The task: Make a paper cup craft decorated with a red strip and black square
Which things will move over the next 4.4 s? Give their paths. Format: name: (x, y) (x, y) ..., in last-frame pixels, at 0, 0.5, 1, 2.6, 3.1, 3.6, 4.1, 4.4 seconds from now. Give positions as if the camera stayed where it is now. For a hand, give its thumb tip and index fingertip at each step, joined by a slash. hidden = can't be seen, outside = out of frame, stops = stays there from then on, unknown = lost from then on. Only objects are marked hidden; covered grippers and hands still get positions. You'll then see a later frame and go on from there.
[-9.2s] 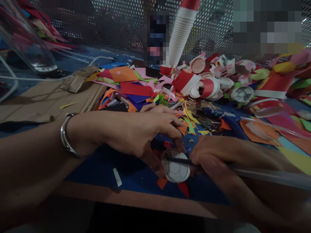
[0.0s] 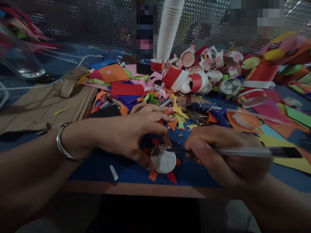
small paper cup turtle craft with patterned white base: (163, 159) (167, 160) (171, 154) (165, 154) (167, 154) (172, 153) stops
black pen with clear barrel: (233, 151) (248, 143) (297, 163) (244, 143) (240, 151) (231, 168) (227, 171) (226, 171)
left hand: (152, 169)/(167, 149) (156, 176)/(178, 152) (171, 174)/(176, 140) (169, 170)/(159, 153) (167, 171)/(161, 152) (166, 165)/(163, 144) (168, 165)/(163, 145) (169, 165)/(163, 146)
right hand: (190, 143)/(189, 155) (201, 140)/(197, 152) (267, 144)/(245, 151) (228, 148)/(222, 136) (243, 148)/(233, 129) (212, 155)/(203, 155) (206, 158)/(196, 158) (206, 159)/(196, 159)

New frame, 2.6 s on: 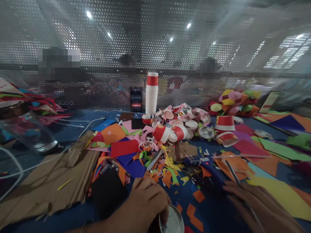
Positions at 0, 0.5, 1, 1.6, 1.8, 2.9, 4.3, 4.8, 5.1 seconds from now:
small paper cup turtle craft with patterned white base: (171, 221) (172, 224) (175, 225) (175, 226) stops
black pen with clear barrel: (244, 194) (238, 213) outside outside outside outside outside stops
left hand: outside/(165, 221) outside/(166, 224) outside/(165, 214) outside/(165, 216) stops
right hand: (232, 202)/(222, 187) (237, 210)/(220, 189) (210, 226)/(202, 228) (206, 232)/(197, 232) outside (204, 232)/(193, 229) (206, 232)/(195, 232) outside/(194, 232) outside/(191, 231)

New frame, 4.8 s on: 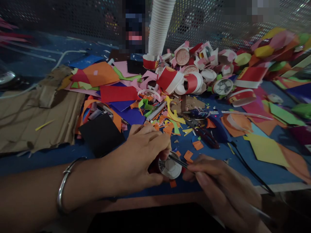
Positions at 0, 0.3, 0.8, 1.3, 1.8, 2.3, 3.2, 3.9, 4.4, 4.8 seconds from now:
black pen with clear barrel: (218, 185) (217, 186) (217, 186) (222, 191) (219, 185) (222, 192) (221, 186) (220, 186) (221, 188) (222, 189)

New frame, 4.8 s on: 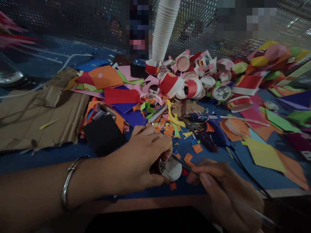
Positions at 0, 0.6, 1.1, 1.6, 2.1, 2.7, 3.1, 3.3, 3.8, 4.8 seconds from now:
black pen with clear barrel: (222, 190) (223, 194) (223, 195) (225, 198) (225, 200) (223, 199) (222, 199) (222, 199) (221, 197) (223, 199)
right hand: (202, 172)/(192, 172) (203, 174)/(193, 175) (203, 178)/(193, 179) (205, 179)/(194, 178) (207, 178)/(196, 176) (207, 180)/(195, 178) (204, 180)/(193, 178) (204, 179)/(194, 177) (202, 179)/(191, 174) (204, 181)/(193, 179)

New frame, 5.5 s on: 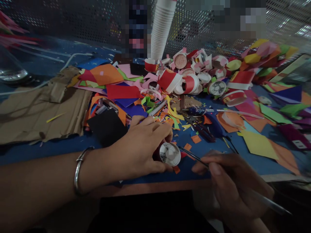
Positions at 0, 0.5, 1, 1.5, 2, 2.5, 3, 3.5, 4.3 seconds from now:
small paper cup turtle craft with patterned white base: (170, 154) (171, 151) (171, 151) (168, 149) (165, 145) (167, 147) (169, 149) stops
black pen with clear barrel: (231, 179) (235, 179) (238, 180) (236, 178) (233, 175) (221, 164) (215, 160) (211, 159) (209, 158)

